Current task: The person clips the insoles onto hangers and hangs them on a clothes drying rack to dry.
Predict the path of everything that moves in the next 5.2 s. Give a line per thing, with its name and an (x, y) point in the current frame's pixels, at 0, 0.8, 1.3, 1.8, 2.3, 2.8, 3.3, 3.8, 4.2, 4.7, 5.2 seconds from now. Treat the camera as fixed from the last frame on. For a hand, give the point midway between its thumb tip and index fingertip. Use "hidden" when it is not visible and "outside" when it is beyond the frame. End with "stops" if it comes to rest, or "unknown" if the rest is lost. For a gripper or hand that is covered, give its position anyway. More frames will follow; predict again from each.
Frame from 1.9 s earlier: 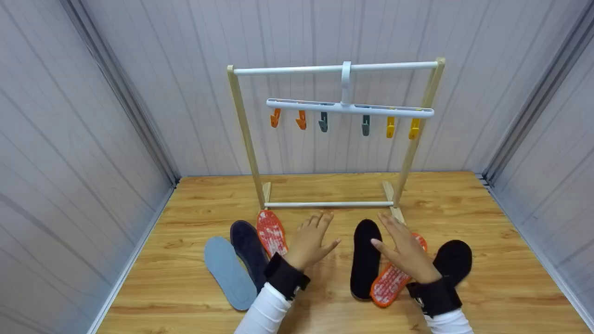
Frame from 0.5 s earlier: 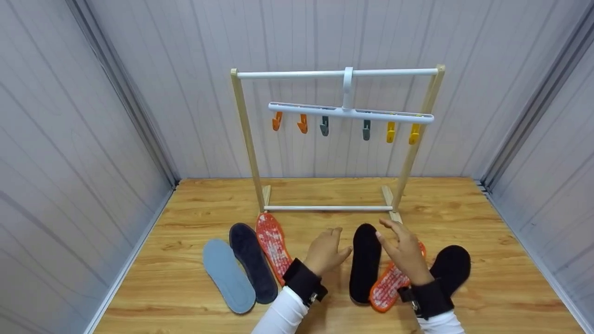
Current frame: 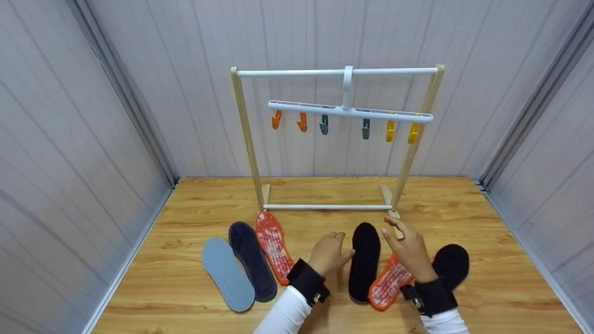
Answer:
left hand: (345, 241) (349, 243) (350, 243) (351, 243) (353, 246) (357, 242) (355, 242) (357, 247) (351, 245) stops
right hand: (380, 223) (389, 213) (391, 204) (398, 191) (401, 184) (400, 181) (398, 182) (400, 176) (407, 169) (417, 156) (418, 137)

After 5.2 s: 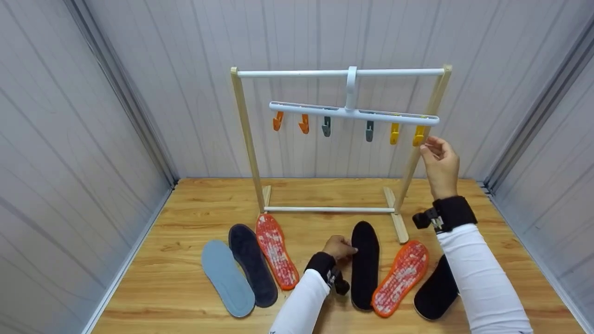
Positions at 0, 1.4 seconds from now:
right hand: (423, 139) (419, 124)

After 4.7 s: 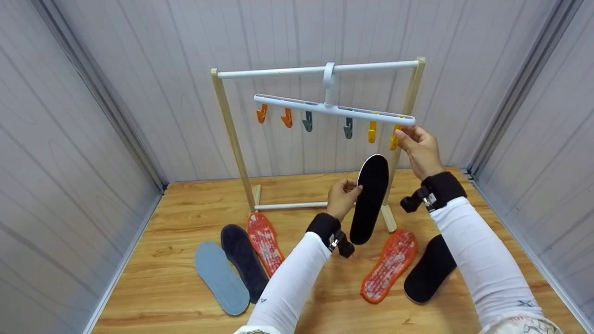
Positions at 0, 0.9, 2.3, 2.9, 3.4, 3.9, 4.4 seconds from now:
black insole: (369, 199) (375, 199) (378, 198) (379, 196) (380, 192) (381, 192) (385, 191)
left hand: (358, 185) (363, 185) (366, 183) (365, 182) (366, 179) stops

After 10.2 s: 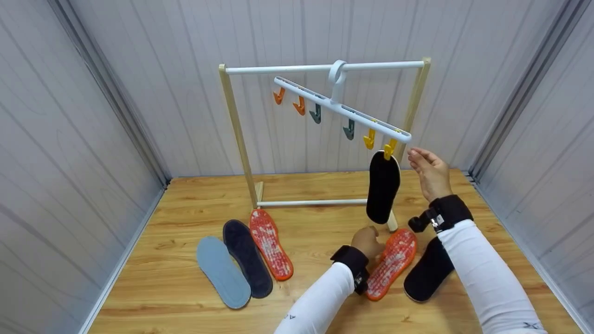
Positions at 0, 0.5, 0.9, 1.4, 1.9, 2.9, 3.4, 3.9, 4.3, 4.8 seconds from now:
orange patterned insole: (391, 264) (394, 263) (395, 263) (397, 266) (394, 269) (358, 255) (350, 248) (346, 240) (346, 235) (343, 227)
left hand: (377, 240) (381, 253) (382, 256) (385, 263) (383, 262) (352, 247) (343, 240) (340, 233) (339, 229) (336, 221)
right hand: (410, 148) (411, 152) (411, 154) (412, 159) (410, 161) (378, 160) (376, 151) (374, 146) (372, 141) (370, 134)

